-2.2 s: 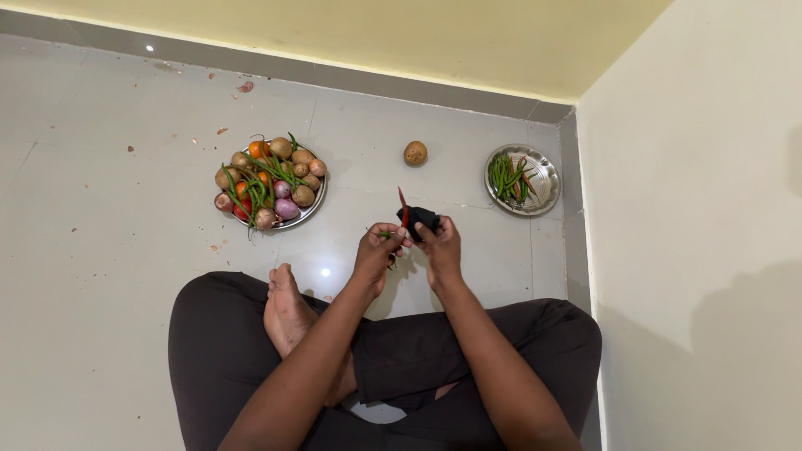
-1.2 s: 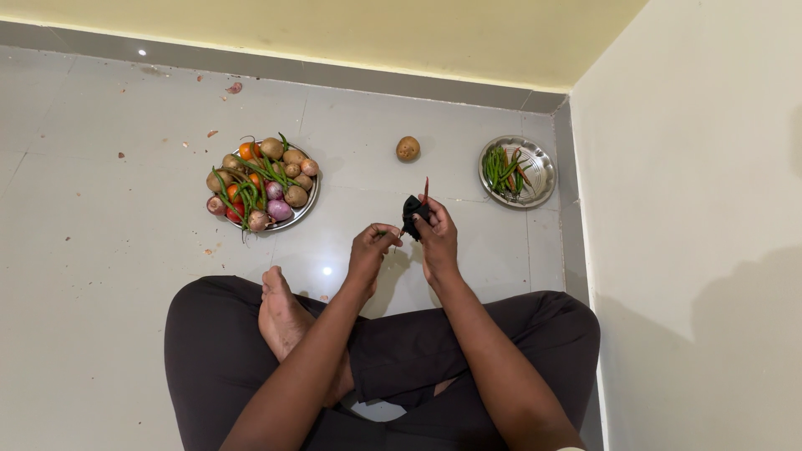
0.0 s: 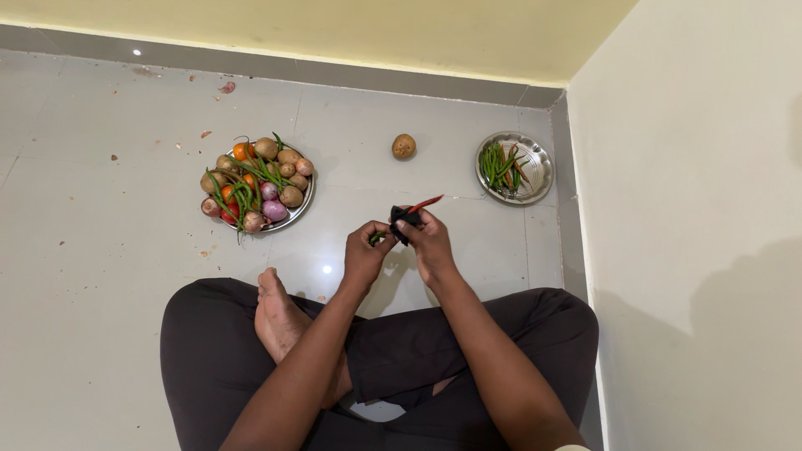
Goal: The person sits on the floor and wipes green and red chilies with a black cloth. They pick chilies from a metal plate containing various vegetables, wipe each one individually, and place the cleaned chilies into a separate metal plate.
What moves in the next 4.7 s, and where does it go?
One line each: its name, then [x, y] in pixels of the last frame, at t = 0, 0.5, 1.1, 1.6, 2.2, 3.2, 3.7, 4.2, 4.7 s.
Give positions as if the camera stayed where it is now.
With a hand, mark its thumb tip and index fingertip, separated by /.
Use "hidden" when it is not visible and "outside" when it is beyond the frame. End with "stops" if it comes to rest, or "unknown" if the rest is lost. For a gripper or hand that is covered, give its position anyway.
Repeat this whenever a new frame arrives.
black cloth: [402, 220] [404, 219] [428, 207] [414, 214] [413, 212] [427, 208] [429, 207] [408, 216] [415, 213]
long red chili: [417, 207] [418, 204] [411, 221] [418, 203] [418, 204] [409, 224] [408, 221] [409, 205] [411, 210]
right hand: [400, 224]/[400, 210] [399, 224]/[399, 210] [421, 206]/[426, 195] [411, 215]/[410, 203] [409, 215]/[408, 203] [429, 205]/[420, 198] [426, 204]/[425, 193] [406, 214]/[399, 209] [411, 213]/[408, 204]

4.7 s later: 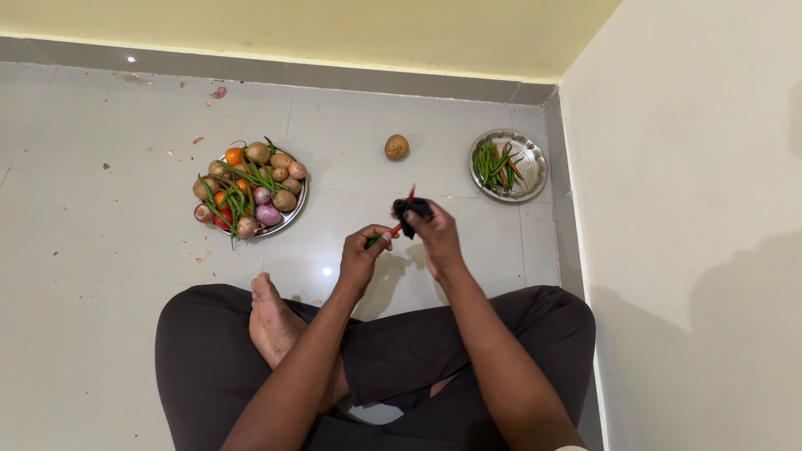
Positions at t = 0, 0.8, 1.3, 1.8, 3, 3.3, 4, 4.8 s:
black cloth: [410, 213] [412, 212] [418, 212] [419, 209] [394, 224] [407, 218] [407, 219] [400, 218]
long red chili: [406, 210] [401, 225] [402, 227] [405, 224] [403, 207] [409, 206] stops
left hand: [389, 234]/[395, 239] [398, 242]/[396, 239] [401, 243]/[395, 242] [398, 238]/[400, 238] [387, 238]/[375, 237] [395, 239]/[376, 239] [393, 239]/[376, 240] [385, 235]/[382, 224]
right hand: [406, 214]/[403, 204] [409, 212]/[404, 202] [414, 209]/[411, 201] [413, 208]/[413, 198] [383, 233]/[385, 219] [402, 217]/[400, 209] [400, 219]/[401, 209] [390, 225]/[390, 210]

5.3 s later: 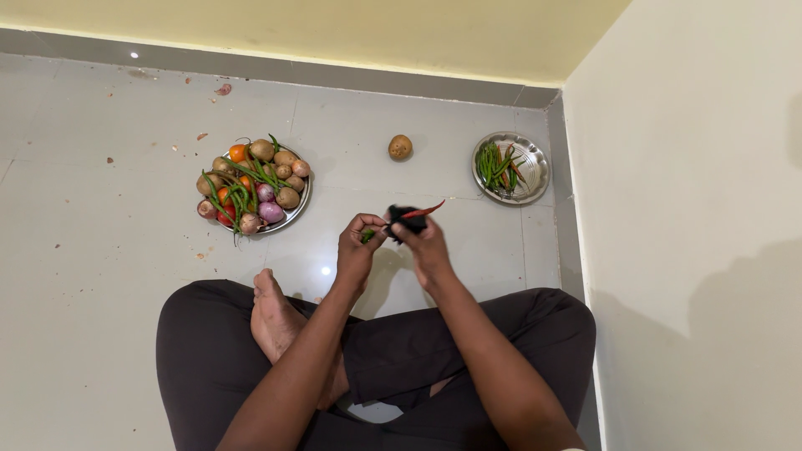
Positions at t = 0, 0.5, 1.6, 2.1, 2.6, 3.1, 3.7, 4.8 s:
black cloth: [405, 219] [427, 215] [402, 224] [415, 215] [427, 208] [418, 214] [413, 218] [403, 218]
long red chili: [419, 213] [406, 223] [412, 207] [398, 225] [398, 219] [398, 230] [394, 233] [413, 210]
left hand: [386, 231]/[383, 224] [394, 236]/[386, 230] [387, 233]/[388, 234] [389, 226]/[395, 231] [389, 231]/[389, 233] [397, 242]/[389, 239] [393, 243]/[386, 241] [394, 238]/[396, 239]
right hand: [394, 227]/[396, 211] [421, 210]/[425, 200] [392, 226]/[392, 218] [404, 219]/[407, 208] [417, 211]/[421, 199] [414, 211]/[415, 205] [407, 214]/[406, 211] [395, 225]/[395, 220]

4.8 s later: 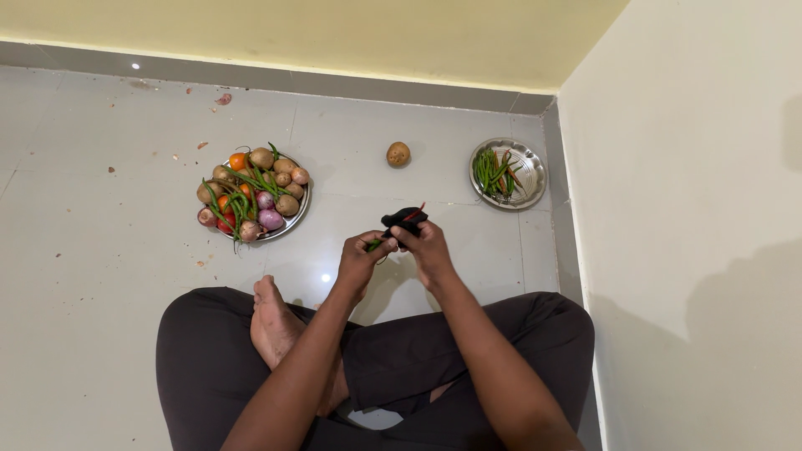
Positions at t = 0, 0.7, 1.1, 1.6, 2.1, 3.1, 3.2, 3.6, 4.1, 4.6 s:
black cloth: [402, 222] [429, 212] [400, 226] [415, 217] [401, 237] [386, 340] [371, 380] [380, 448] [396, 337] [396, 241]
long red chili: [412, 214] [409, 232] [405, 215] [412, 213] [410, 234] [378, 320] [362, 359] [376, 421] [403, 314] [404, 221]
green chili: [373, 246] [379, 248] [370, 244] [372, 243] [372, 248] [345, 362] [331, 409] outside [358, 350] [369, 248]
left hand: [393, 242]/[395, 243] [399, 249]/[403, 241] [391, 247]/[379, 231] [392, 242]/[386, 230] [394, 256]/[388, 228] [373, 367]/[371, 340] [359, 410]/[359, 384] outside [387, 359]/[381, 349] [386, 260]/[385, 250]
right hand: [394, 229]/[394, 224] [427, 206]/[423, 204] [391, 234]/[390, 227] [409, 215]/[406, 210] [391, 241]/[391, 239] [371, 341]/[400, 330] [398, 313]/[416, 303] [373, 358]/[385, 347] [363, 348]/[369, 347] [372, 333]/[367, 321]

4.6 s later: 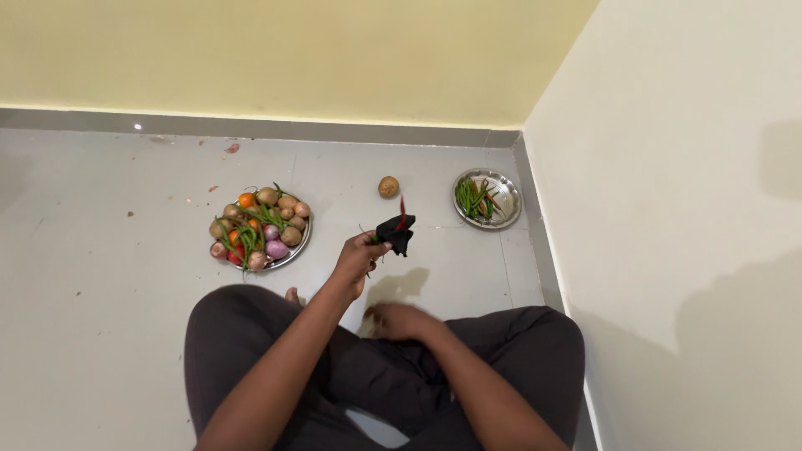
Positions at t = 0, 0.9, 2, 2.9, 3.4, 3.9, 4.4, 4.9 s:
black cloth: [396, 233] [414, 227] [404, 236] [412, 233] [438, 217] [421, 228] [413, 231] [423, 224]
long red chili: [402, 215] [408, 217] [419, 219] [418, 209] [415, 229] [411, 231] [410, 220] [413, 233]
left hand: [388, 249]/[387, 241] [397, 243]/[389, 232] [402, 251]/[389, 238] [402, 244]/[393, 235] [402, 246]/[391, 235] [406, 253]/[394, 239] [401, 250]/[389, 239] [404, 249]/[403, 248]
right hand: [376, 324]/[371, 316] [417, 231]/[420, 215] [400, 239]/[404, 228] [410, 230]/[410, 224] [434, 217]/[442, 205] [419, 226]/[422, 219] [407, 231]/[411, 223] [417, 223]/[424, 211]

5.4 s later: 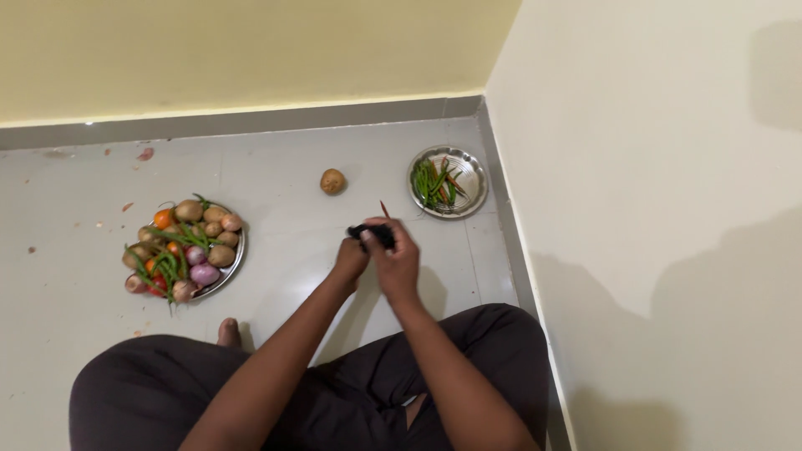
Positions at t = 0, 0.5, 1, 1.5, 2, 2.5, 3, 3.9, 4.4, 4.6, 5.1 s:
black cloth: [373, 236] [403, 224] [374, 228] [364, 238] [366, 246] [364, 248] [343, 256] [340, 247] [351, 253] [344, 251] [355, 251]
long red chili: [385, 212] [433, 189] stops
green chili: [321, 268] [313, 263] [305, 258] [324, 254] [326, 252] [343, 234] [335, 231] [352, 239] [364, 243] stops
left hand: [374, 240]/[378, 246] [407, 203]/[408, 208] [312, 269]/[321, 260] [329, 258]/[332, 245] [320, 253]/[322, 250] [332, 257]/[330, 243] [328, 255]/[326, 239] [331, 255]/[327, 252] [341, 265]/[325, 259] stops
right hand: [366, 234]/[368, 224] [399, 221]/[403, 210] [396, 225]/[381, 213] [388, 230]/[371, 222] [374, 251]/[372, 226] [365, 244]/[371, 235] [347, 251]/[345, 239] [346, 254]/[342, 232] [350, 251]/[352, 240] [343, 258]/[346, 238] [349, 251]/[357, 237]

